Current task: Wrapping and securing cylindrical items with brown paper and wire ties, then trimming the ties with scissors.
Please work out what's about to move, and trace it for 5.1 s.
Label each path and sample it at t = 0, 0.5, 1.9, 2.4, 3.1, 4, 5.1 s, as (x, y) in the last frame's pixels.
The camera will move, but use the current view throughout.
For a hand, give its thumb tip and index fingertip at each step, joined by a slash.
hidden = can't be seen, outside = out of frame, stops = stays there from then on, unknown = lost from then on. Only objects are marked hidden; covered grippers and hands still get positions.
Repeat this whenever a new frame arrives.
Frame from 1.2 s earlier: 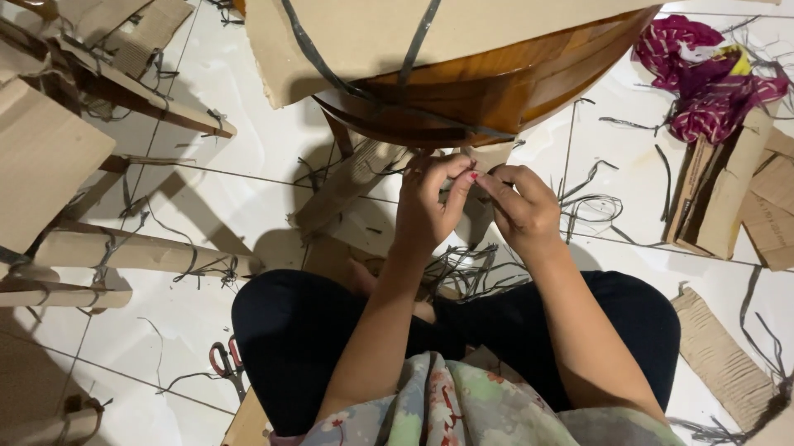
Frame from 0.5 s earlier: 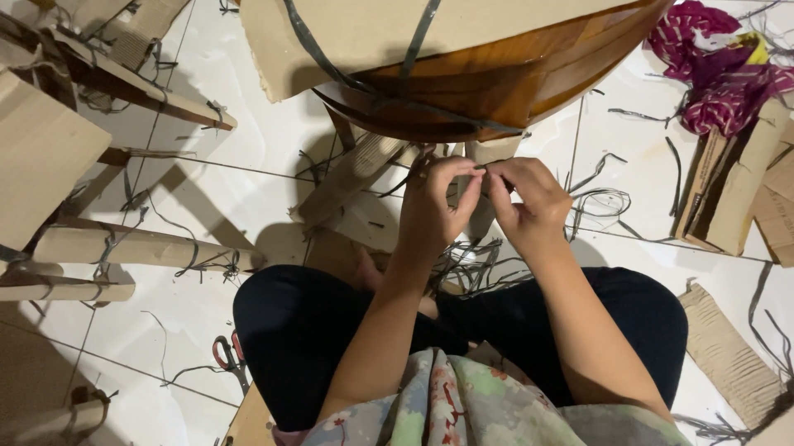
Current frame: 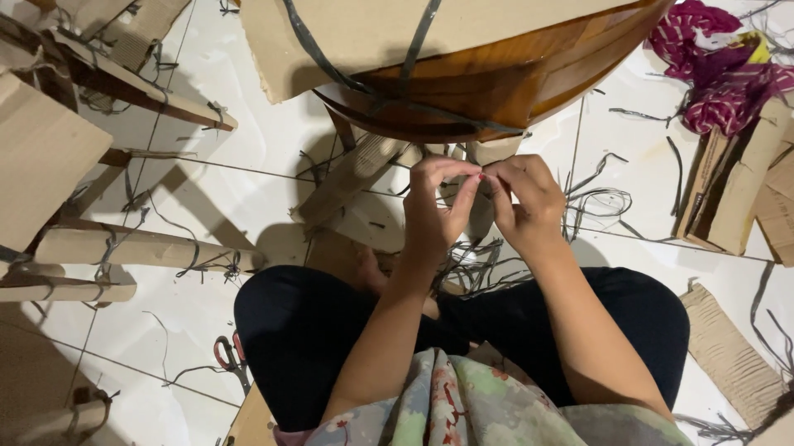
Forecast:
left hand: (477, 175)/(456, 159) (481, 178)/(441, 148) (485, 181)/(480, 169) (481, 178)/(464, 154) (478, 172)/(478, 172) (485, 166)/(493, 172) (483, 183)/(460, 157)
right hand: (492, 170)/(487, 171) (493, 174)/(490, 177) (500, 168)/(488, 172) (489, 174)/(486, 169) (485, 173)/(504, 167) (492, 187)/(488, 194) (490, 164)/(491, 167)

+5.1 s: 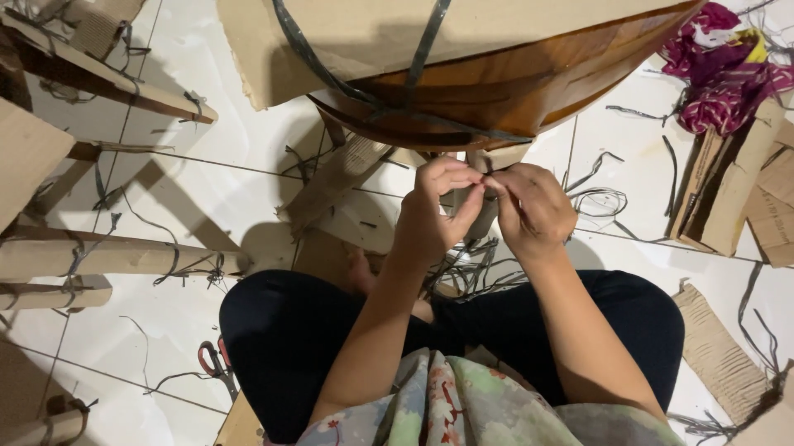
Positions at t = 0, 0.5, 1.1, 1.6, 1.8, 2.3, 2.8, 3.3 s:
dark grey plastic tie: hidden hidden hidden hidden hidden hidden (446, 255) (427, 263)
left hand: (485, 191)/(462, 164) (478, 184)/(462, 186) (479, 185)/(440, 156) (479, 186)/(438, 169) (473, 191)/(432, 175) (461, 199)/(437, 184) (422, 248)/(423, 233) (410, 248)/(420, 238)
right hand: (493, 172)/(495, 175) (492, 176)/(486, 173) (496, 174)/(492, 177) (489, 178)/(489, 175) (498, 172)/(501, 169) (505, 214)/(510, 210) (460, 268)/(457, 266) (437, 271)/(438, 263)

